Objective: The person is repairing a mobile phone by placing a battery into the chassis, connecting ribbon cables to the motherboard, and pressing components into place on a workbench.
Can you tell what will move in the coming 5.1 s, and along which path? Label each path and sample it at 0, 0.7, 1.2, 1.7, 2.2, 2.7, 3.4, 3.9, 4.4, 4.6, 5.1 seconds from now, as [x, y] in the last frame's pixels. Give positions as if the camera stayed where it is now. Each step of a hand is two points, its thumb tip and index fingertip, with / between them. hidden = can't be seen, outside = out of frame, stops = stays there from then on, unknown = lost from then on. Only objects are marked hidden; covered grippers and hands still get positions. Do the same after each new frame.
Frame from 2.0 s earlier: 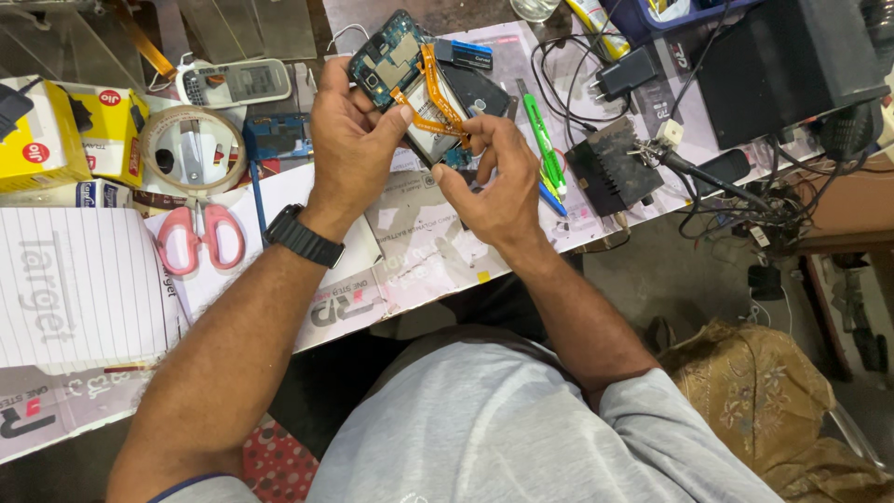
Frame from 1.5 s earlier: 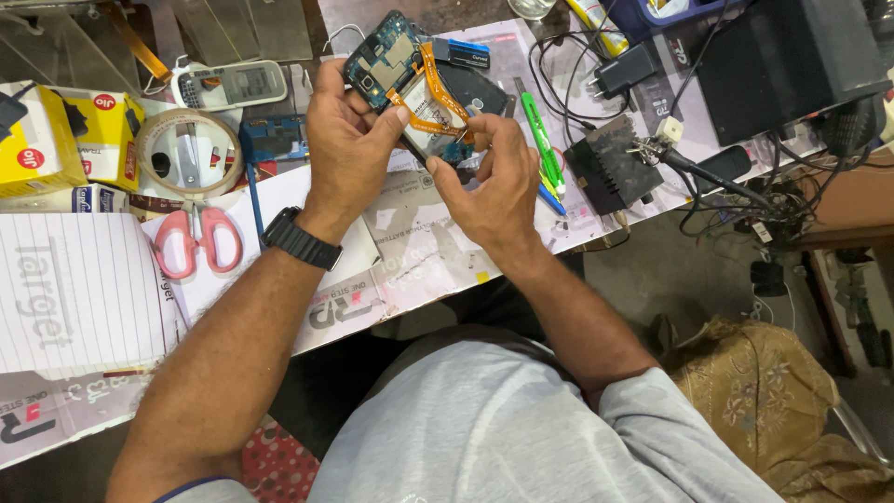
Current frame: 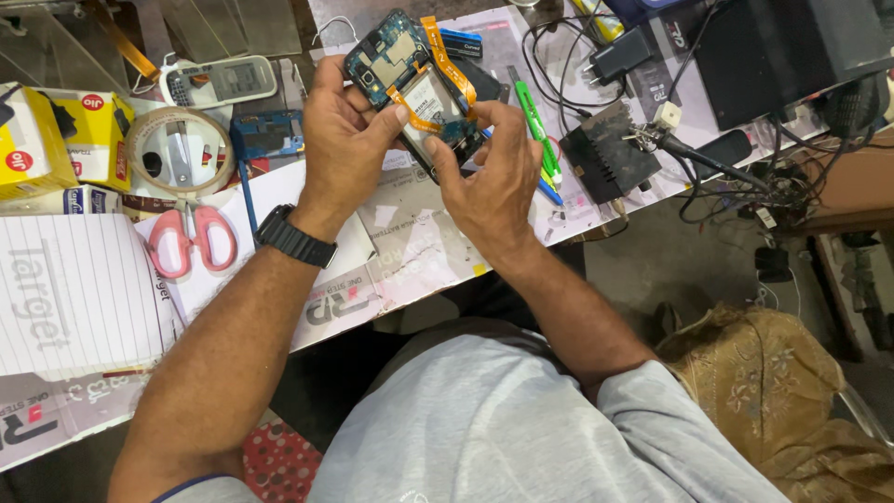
opened smartphone with exposed battery: [413, 95] [414, 98] [415, 111] [411, 113] [413, 120] [410, 119] [427, 130] [425, 123] [420, 123] [415, 120] [414, 120]
orange ribbon cable: [446, 64] [471, 54] [477, 43] [419, 108] [422, 120] [420, 122] [433, 127] [431, 125] [424, 125] [418, 122] [415, 123]
left hand: [402, 104]/[377, 69] [402, 110]/[380, 70] [406, 119]/[383, 83] [398, 114]/[373, 64] [392, 111]/[378, 78] [387, 108]/[372, 76] [403, 124]/[386, 113] [432, 162]/[407, 79] [425, 163]/[406, 83] [422, 157]/[403, 84] [413, 159]/[398, 76]
right hand: [428, 146]/[477, 105] [444, 133]/[492, 98] [446, 129]/[495, 91] [427, 186]/[468, 115] [433, 192]/[460, 136] [434, 201]/[469, 137] [456, 193]/[467, 138] [450, 193]/[462, 136] [456, 195]/[462, 131] [449, 193]/[450, 120] [452, 192]/[452, 121]

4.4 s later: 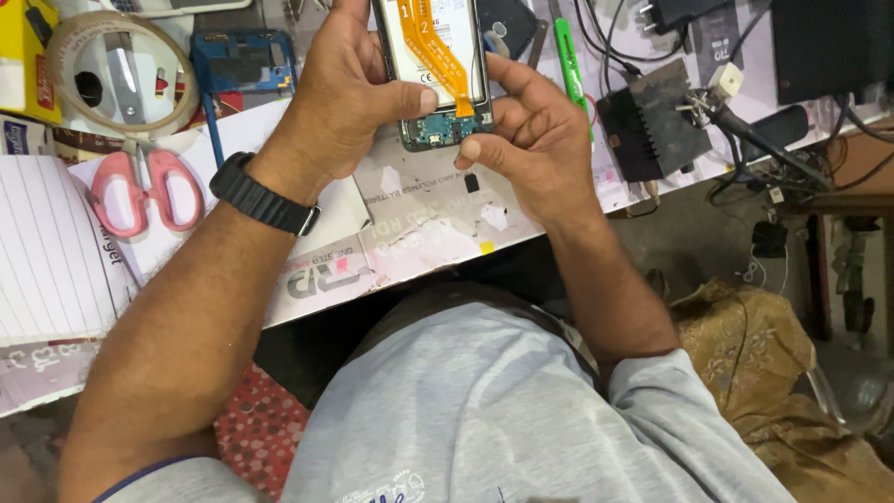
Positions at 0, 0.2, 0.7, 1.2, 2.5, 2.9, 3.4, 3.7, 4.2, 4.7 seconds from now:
opened smartphone with exposed battery: [430, 45] [424, 40] [422, 39] [426, 44] [406, 3] outside outside [423, 18] [422, 25] [418, 36]
orange ribbon cable: [434, 47] [427, 43] [423, 44] [427, 51] [414, 20] [418, 25] [422, 29] [425, 35] [418, 39] [411, 40]
left hand: [433, 99]/outside [430, 91]/outside [418, 92]/outside [417, 98]/outside [432, 81]/outside [431, 81]/outside [434, 84]/outside [435, 85]/outside [431, 86]/outside [423, 86]/outside
right hand: [466, 143]/[480, 61] [458, 140]/[466, 44] [461, 139]/[468, 47] [463, 145]/[478, 46] [413, 134]/[485, 74] [425, 128]/[482, 80] [427, 130]/[485, 82] [431, 131]/[484, 87] [424, 137]/[477, 90] [475, 128]/[496, 95]

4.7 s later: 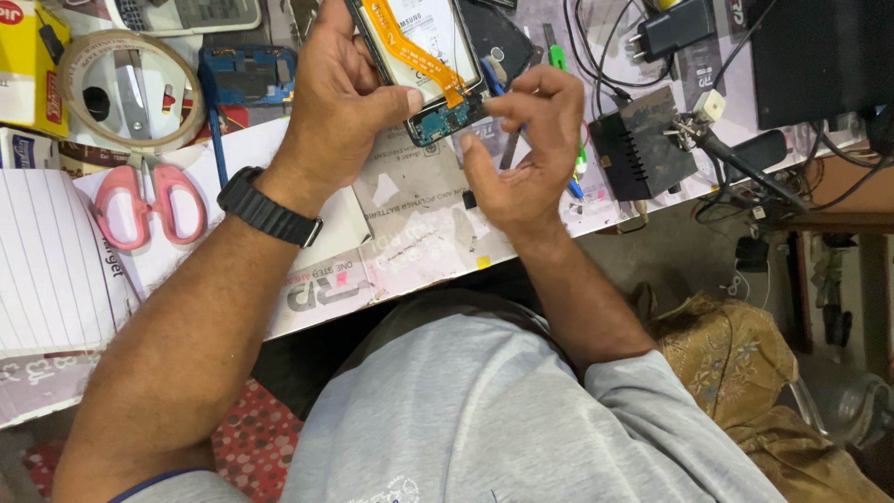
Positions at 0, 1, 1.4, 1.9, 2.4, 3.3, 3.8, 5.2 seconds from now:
opened smartphone with exposed battery: [416, 47] [421, 45] [414, 38] [415, 37] [416, 39] [407, 34] [407, 38] [404, 23]
orange ribbon cable: [409, 52] [414, 53] [405, 48] [410, 48] [411, 50] [410, 50] [426, 35] [421, 23]
left hand: [421, 97]/outside [432, 102]/outside [434, 102]/outside [436, 98]/[396, 8] [432, 97]/[395, 8] [431, 99]/outside [424, 99]/outside [424, 95]/outside
right hand: [470, 138]/[493, 107] [462, 138]/[492, 114] [426, 150]/[489, 96] [425, 145]/[476, 92] [426, 144]/[481, 88] [430, 139]/[482, 97] [441, 131]/[494, 92] [453, 100]/[449, 62]

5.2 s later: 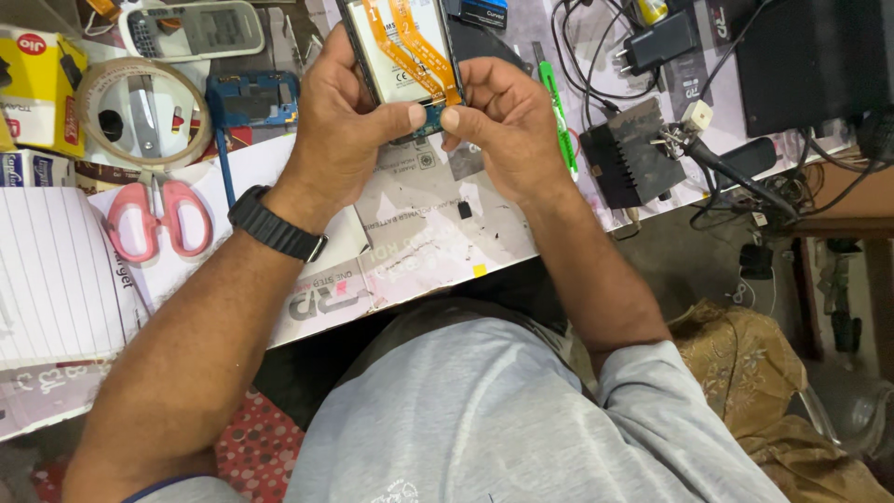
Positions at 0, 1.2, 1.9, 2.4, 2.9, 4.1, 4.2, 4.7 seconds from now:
left hand: [420, 111]/[395, 23] [413, 107]/[390, 22] [418, 114]/[394, 27] [420, 112]/[388, 15] [429, 112]/[384, 0] [428, 118]/[387, 7] [428, 118]/[389, 3] [435, 117]/[393, 9]
right hand: [448, 115]/[443, 80] [453, 121]/[442, 74] [450, 109]/[443, 83] [450, 116]/[444, 88] [450, 128]/[445, 88] [454, 123]/[448, 88] [450, 146]/[444, 88] [442, 125]/[448, 93]

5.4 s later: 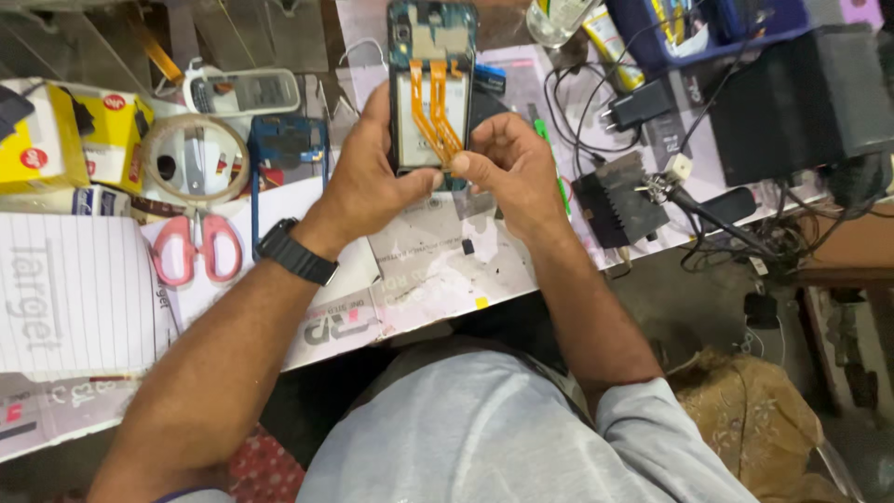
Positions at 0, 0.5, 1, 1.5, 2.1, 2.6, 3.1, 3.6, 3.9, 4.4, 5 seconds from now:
opened smartphone with exposed battery: [430, 95] [451, 98] [456, 105] [457, 108] [458, 110] [456, 109] [455, 111] [452, 116] [438, 137] [428, 143] [431, 148]
orange ribbon cable: [440, 119] [456, 126] [457, 132] [459, 134] [459, 135] [456, 137] [457, 139] [454, 138] [446, 163] [437, 164] [438, 169]
left hand: [437, 177]/[423, 76] [441, 178]/[423, 68] [443, 182]/[432, 73] [443, 185]/[432, 75] [441, 186]/[429, 76] [443, 185]/[425, 76] [443, 187]/[426, 80] [449, 192]/[425, 92] [440, 149]/[412, 86] [434, 148]/[416, 90] [434, 152]/[420, 104]
right hand: [456, 159]/[472, 136] [460, 94]/[470, 43] [469, 85]/[477, 54] [474, 100]/[482, 56] [476, 95]/[479, 60] [468, 94]/[473, 59] [470, 96]/[471, 60] [465, 96]/[468, 64] [448, 118]/[447, 77] [445, 135]/[435, 85] [444, 126]/[438, 94]

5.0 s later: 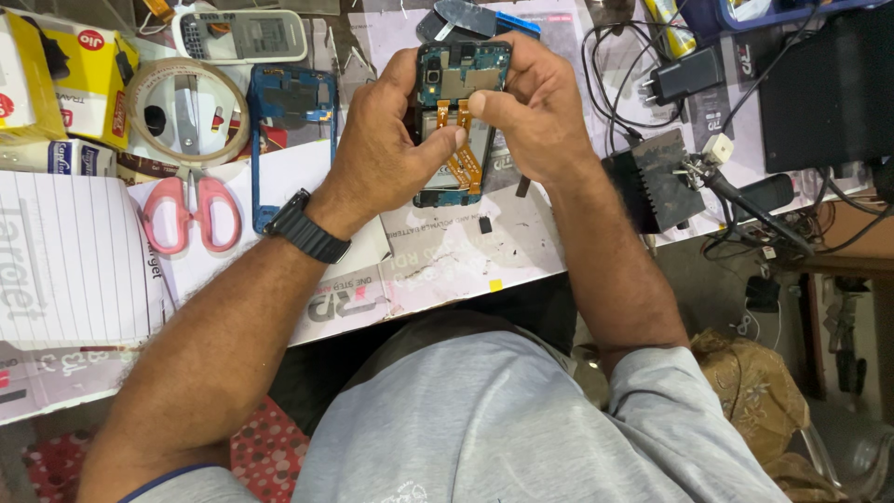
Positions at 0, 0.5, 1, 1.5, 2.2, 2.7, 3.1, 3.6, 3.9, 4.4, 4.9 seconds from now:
opened smartphone with exposed battery: [458, 123] [458, 122] [453, 126] [448, 129] [447, 133] stops
orange ribbon cable: [464, 147] [461, 146] [458, 149] [458, 156] [455, 155] [455, 161] stops
left hand: [461, 129]/[451, 73] [452, 105]/[440, 64] [447, 104]/[428, 60] [446, 104]/[428, 69] [442, 105]/[430, 70] [441, 111]/[430, 77] [448, 123]/[433, 77] [449, 123]/[433, 78] [457, 134]/[432, 74] stops
right hand: [474, 100]/[470, 63] [465, 102]/[469, 66] [469, 105]/[464, 69] [460, 110]/[460, 73] [465, 118]/[457, 79] [466, 111]/[457, 90] [464, 115]/[461, 89] [457, 134]/[455, 87] [459, 132]/[458, 85] [460, 123]/[463, 87] [462, 119]/[464, 89]

